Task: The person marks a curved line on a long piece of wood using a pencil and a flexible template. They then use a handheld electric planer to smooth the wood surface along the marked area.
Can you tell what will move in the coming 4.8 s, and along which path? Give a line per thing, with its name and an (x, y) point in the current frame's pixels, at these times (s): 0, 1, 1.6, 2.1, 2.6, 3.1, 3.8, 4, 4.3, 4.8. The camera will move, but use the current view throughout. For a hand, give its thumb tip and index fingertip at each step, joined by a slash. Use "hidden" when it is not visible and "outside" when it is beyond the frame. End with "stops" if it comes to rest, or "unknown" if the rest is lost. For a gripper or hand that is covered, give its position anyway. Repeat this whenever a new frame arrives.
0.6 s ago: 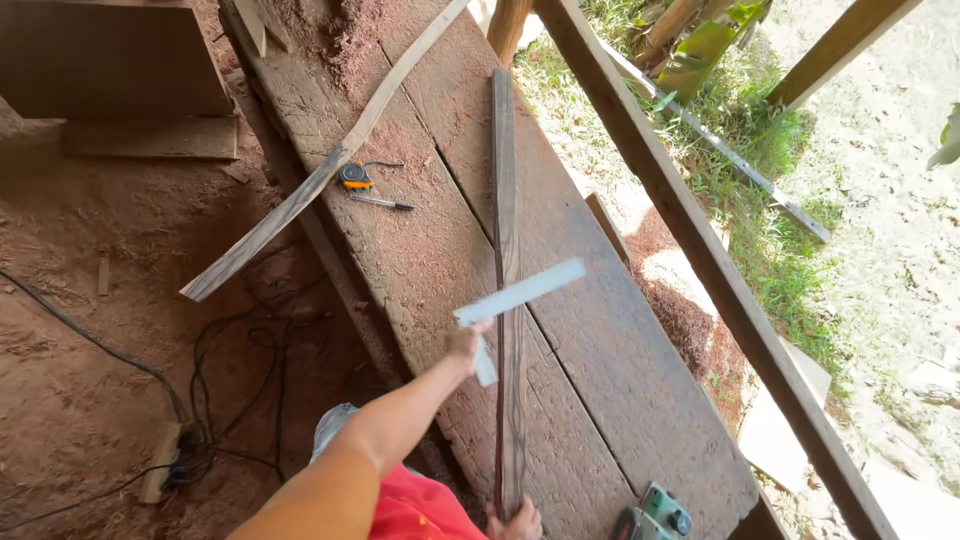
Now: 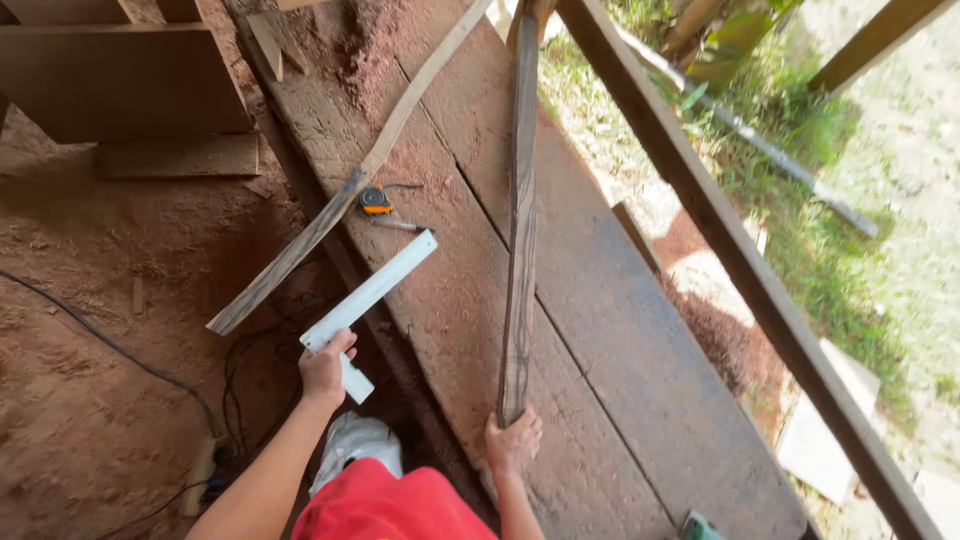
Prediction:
metal try square: (358, 300) (337, 393) (439, 264) (441, 217) stops
green electric planer: (698, 530) outside (571, 513) (532, 475) (534, 456) (543, 404) (537, 341) (535, 326) (535, 297) (539, 262)
long dark striped wood piece: (521, 225) (527, 195) stops
left hand: (346, 328)/(343, 325) (305, 404)/(315, 411) (436, 330)/(415, 297) (510, 417)/(544, 390) (481, 445)/(500, 417) (433, 261)/(410, 229) (427, 264)/(401, 224) stops
right hand: (489, 407)/(529, 397) outside (610, 519)/(602, 522) (542, 503)/(551, 494) (524, 509)/(539, 479) (565, 430)/(564, 421) (563, 366)/(558, 361) (559, 353)/(556, 349) (559, 325)/(556, 321) (562, 284)/(558, 283)

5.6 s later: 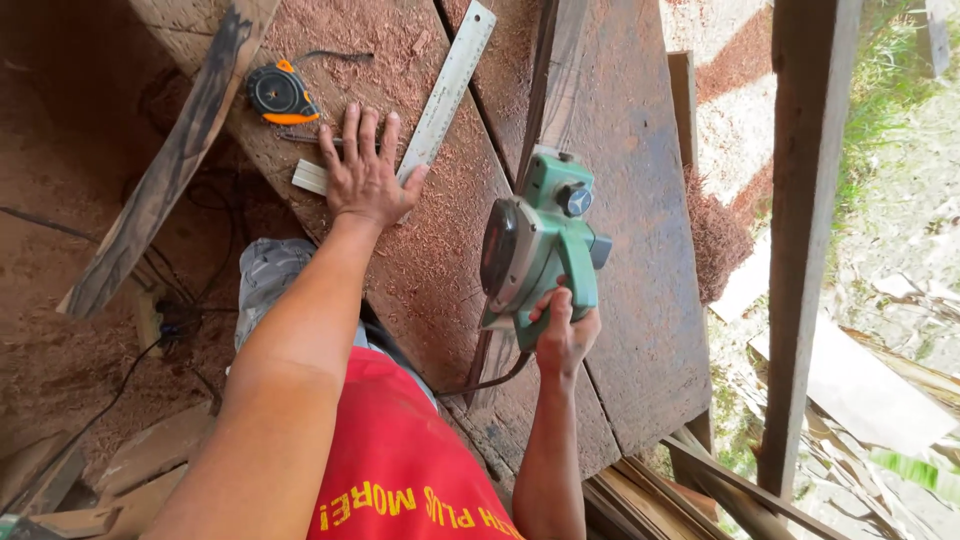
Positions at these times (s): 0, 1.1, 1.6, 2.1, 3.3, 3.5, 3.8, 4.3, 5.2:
green electric planer: (543, 247) (552, 208) (579, 140) (532, 275) (536, 359) (522, 370) (519, 397) (517, 403) (513, 393)
left hand: (421, 169)/(391, 113) (422, 162)/(389, 107) (419, 156)/(385, 100) (414, 153)/(381, 98) (427, 156)/(394, 101) (505, 278)/(513, 244) (512, 353)/(548, 337) (507, 357)/(532, 338) (464, 333)/(494, 334)
right hand: (567, 288)/(560, 279) (576, 245)/(570, 239) (608, 175)/(595, 181) (551, 318)/(546, 307) (546, 393)/(540, 389) (529, 414)/(527, 406) (520, 440)/(520, 437) (512, 442)/(516, 444) (486, 432)/(513, 410)

